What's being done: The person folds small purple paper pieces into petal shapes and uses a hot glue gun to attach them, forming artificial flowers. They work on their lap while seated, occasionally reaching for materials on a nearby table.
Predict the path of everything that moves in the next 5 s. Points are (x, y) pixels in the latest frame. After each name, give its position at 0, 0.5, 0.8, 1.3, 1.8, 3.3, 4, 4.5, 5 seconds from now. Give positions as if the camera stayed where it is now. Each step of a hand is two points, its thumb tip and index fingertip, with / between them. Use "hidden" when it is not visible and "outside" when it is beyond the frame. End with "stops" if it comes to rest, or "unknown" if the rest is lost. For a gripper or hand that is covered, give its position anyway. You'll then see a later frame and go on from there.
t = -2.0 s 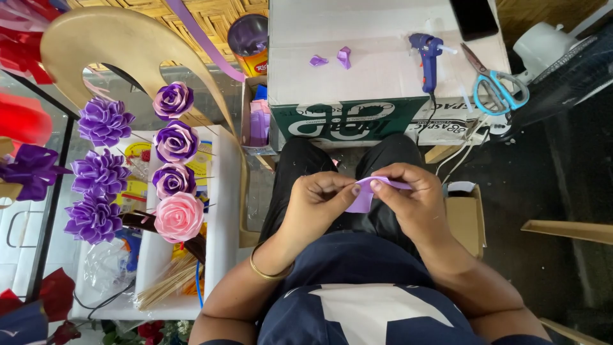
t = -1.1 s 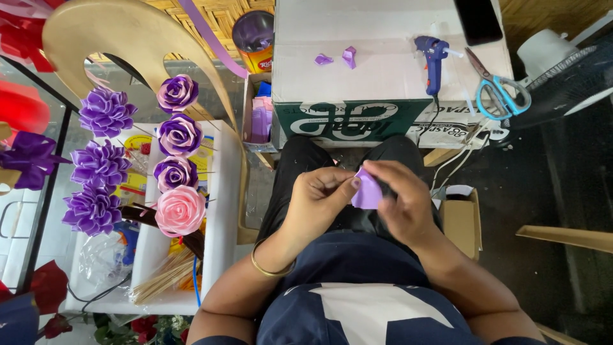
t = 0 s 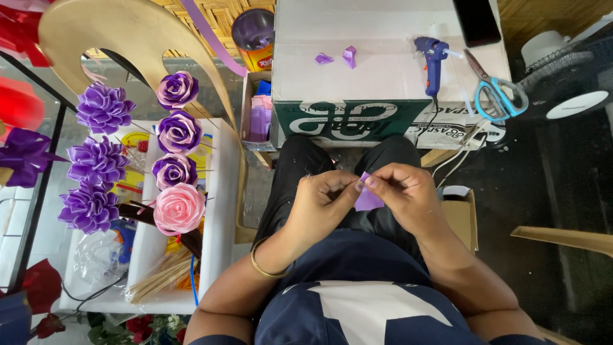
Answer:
light purple ribbon petal: (367, 195) (366, 194) (364, 194) (365, 197) (369, 179) (369, 193) (368, 188) stops
left hand: (358, 182)/(364, 186) (357, 180)/(362, 185) (355, 182)/(360, 188) (359, 191)/(361, 191) (352, 171)/(355, 173) (363, 187)/(368, 182) (363, 188)/(362, 173) (360, 187)/(358, 178) (357, 187)/(361, 182)
right hand: (365, 176)/(367, 186) (364, 177)/(367, 191) (365, 175)/(368, 194) (365, 181)/(370, 197) (364, 195)/(369, 188) (370, 188)/(377, 197) stops

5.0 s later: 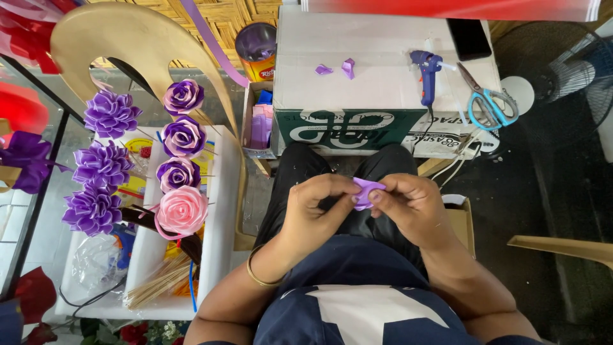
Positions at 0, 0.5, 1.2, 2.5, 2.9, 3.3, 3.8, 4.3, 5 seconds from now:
light purple ribbon petal: (366, 193) (363, 197) (364, 188) (359, 183) (357, 182) (358, 185) (362, 190) (369, 192) (370, 201)
blue hot glue gun: (427, 74) (430, 77) (469, 198) (448, 204) (450, 196) (458, 71) (433, 84) stops
left hand: (356, 192)/(360, 188) (351, 194)/(356, 196) (349, 189)/(355, 188) (345, 187)/(347, 190) (343, 186)/(345, 188) (342, 187)/(350, 185) (350, 190)/(355, 185) (362, 196)/(350, 181) (360, 194)/(363, 190)
right hand: (370, 193)/(373, 202) (424, 85)/(447, 84) (466, 225)/(451, 179) (424, 216)/(438, 203) (430, 205)/(446, 195) (448, 79)/(445, 90) (423, 129)/(415, 143) (372, 190)/(379, 196) (377, 192)/(380, 209)

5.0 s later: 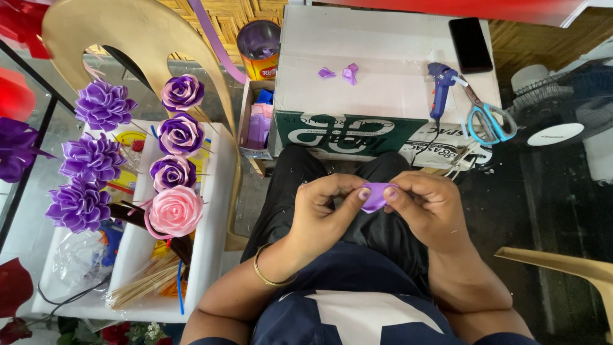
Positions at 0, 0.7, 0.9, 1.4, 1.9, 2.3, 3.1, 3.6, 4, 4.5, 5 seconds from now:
light purple ribbon petal: (376, 196) (376, 199) (369, 201) (365, 210) (364, 204) (360, 196) (363, 186) (348, 179) (334, 176) stops
blue hot glue gun: (442, 85) (442, 85) (442, 85) (442, 85) (442, 85) (442, 85) (442, 85) (437, 89) (443, 84) (422, 194) (411, 197)
left hand: (367, 189)/(370, 185) (371, 192)/(372, 189) (359, 189)/(362, 189) (364, 193)/(368, 194) (337, 186)/(350, 203) (361, 194)/(363, 195) (359, 190)/(362, 185) (344, 177)/(348, 177) (328, 175)/(331, 173) stops
right hand: (384, 188)/(385, 204) (376, 192)/(374, 185) (393, 189)/(388, 181) (368, 196)/(371, 201) (377, 196)/(377, 197) (382, 197)/(380, 186) (380, 184)/(377, 188) (427, 113)/(451, 111) (430, 96)/(436, 103) (413, 206)/(423, 189) (404, 206)/(413, 198)

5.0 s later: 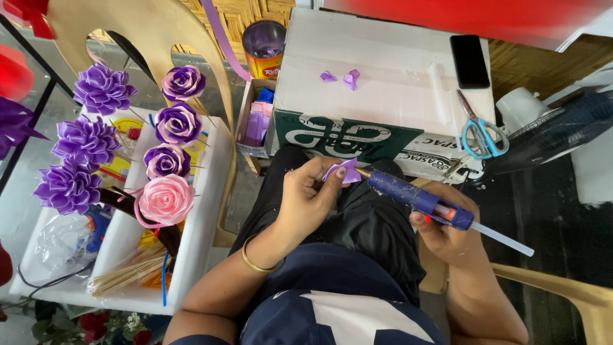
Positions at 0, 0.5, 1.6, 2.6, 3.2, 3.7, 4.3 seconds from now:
light purple ribbon petal: (345, 172) (342, 171) (329, 172) (354, 195) (356, 196) (356, 198) (346, 185)
blue hot glue gun: (419, 198) (413, 200) (425, 96) stops
left hand: (341, 169)/(345, 169) (338, 168)/(342, 167) (327, 167)/(331, 168) (354, 192)/(360, 189) (362, 207)/(358, 195) (358, 201)/(356, 199) (348, 190)/(345, 187)
right hand: (410, 208)/(418, 201) (407, 210)/(417, 204) (441, 123)/(443, 124) (366, 204)/(368, 199) (370, 199)/(386, 185) (359, 205)/(363, 197) (407, 145)/(418, 174)

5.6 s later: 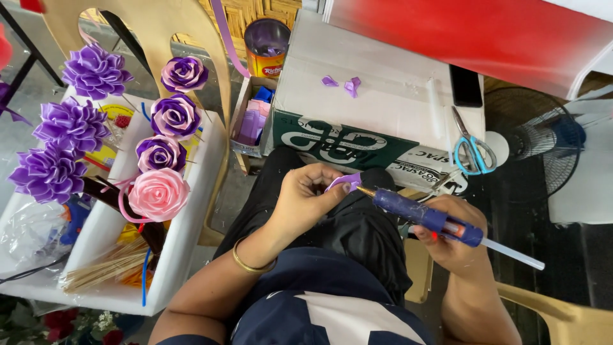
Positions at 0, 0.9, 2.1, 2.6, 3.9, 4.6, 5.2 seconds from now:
light purple ribbon petal: (347, 182) (344, 186) (356, 202) (353, 210) (361, 207) (358, 212) (357, 214)
blue hot glue gun: (425, 216) (419, 212) (431, 111) stops
left hand: (349, 185)/(347, 184) (347, 190)/(345, 188) (358, 205)/(358, 199) (359, 214)/(365, 207) (358, 215)/(358, 210) (359, 209)/(365, 199) (348, 215)/(357, 202)
right hand: (412, 220)/(423, 215) (410, 217)/(423, 212) (372, 214)/(373, 183) (361, 224)/(364, 217) (372, 211)/(371, 220) (366, 213)/(368, 227) (369, 214)/(370, 228)

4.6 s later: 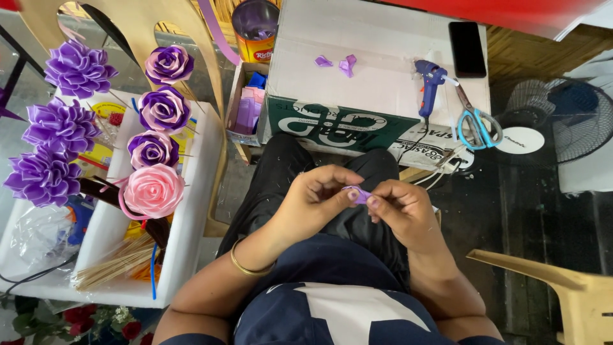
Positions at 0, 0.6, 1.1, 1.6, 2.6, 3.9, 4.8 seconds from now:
light purple ribbon petal: (359, 196) (358, 198) (358, 205) (359, 200) (345, 178) (358, 202) (354, 195)
blue-handled scissors: (471, 115) (471, 115) (471, 115) (471, 115) (470, 115) (401, 234) (411, 218)
left hand: (360, 193)/(366, 182) (349, 200)/(358, 185) (355, 200)/(360, 202) (358, 200)/(361, 200) (347, 180)/(352, 191) (368, 201)/(370, 214) (360, 197)/(365, 202)
right hand: (368, 196)/(370, 211) (370, 197)/(372, 211) (362, 204)/(369, 217) (366, 194)/(366, 207) (464, 123)/(476, 132) (394, 263)/(379, 218) (393, 235)/(398, 208)

